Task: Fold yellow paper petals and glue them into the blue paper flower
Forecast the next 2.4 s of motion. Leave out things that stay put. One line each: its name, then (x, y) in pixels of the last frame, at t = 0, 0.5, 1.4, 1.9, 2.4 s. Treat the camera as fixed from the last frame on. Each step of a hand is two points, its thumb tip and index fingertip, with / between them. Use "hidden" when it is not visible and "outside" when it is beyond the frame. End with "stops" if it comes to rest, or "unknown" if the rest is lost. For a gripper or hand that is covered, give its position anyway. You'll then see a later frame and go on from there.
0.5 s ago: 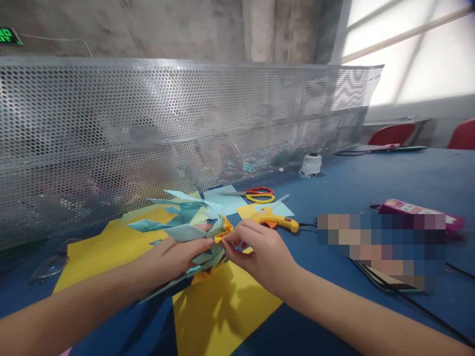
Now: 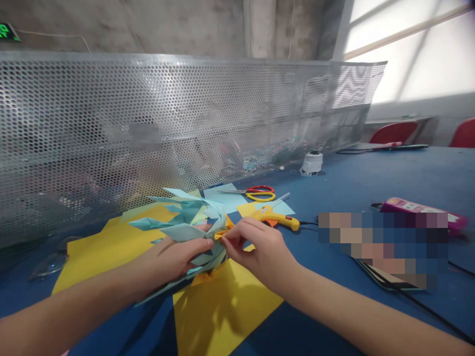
blue paper flower: hidden (189, 238) (180, 248) (182, 250) (184, 251)
folded yellow paper petal: (224, 230) (223, 232) (215, 243) (212, 246) (215, 249)
right hand: (223, 239)/(230, 249) (226, 242)/(227, 253) (209, 247)/(206, 253) (209, 247)/(203, 247) (209, 253)/(205, 248)

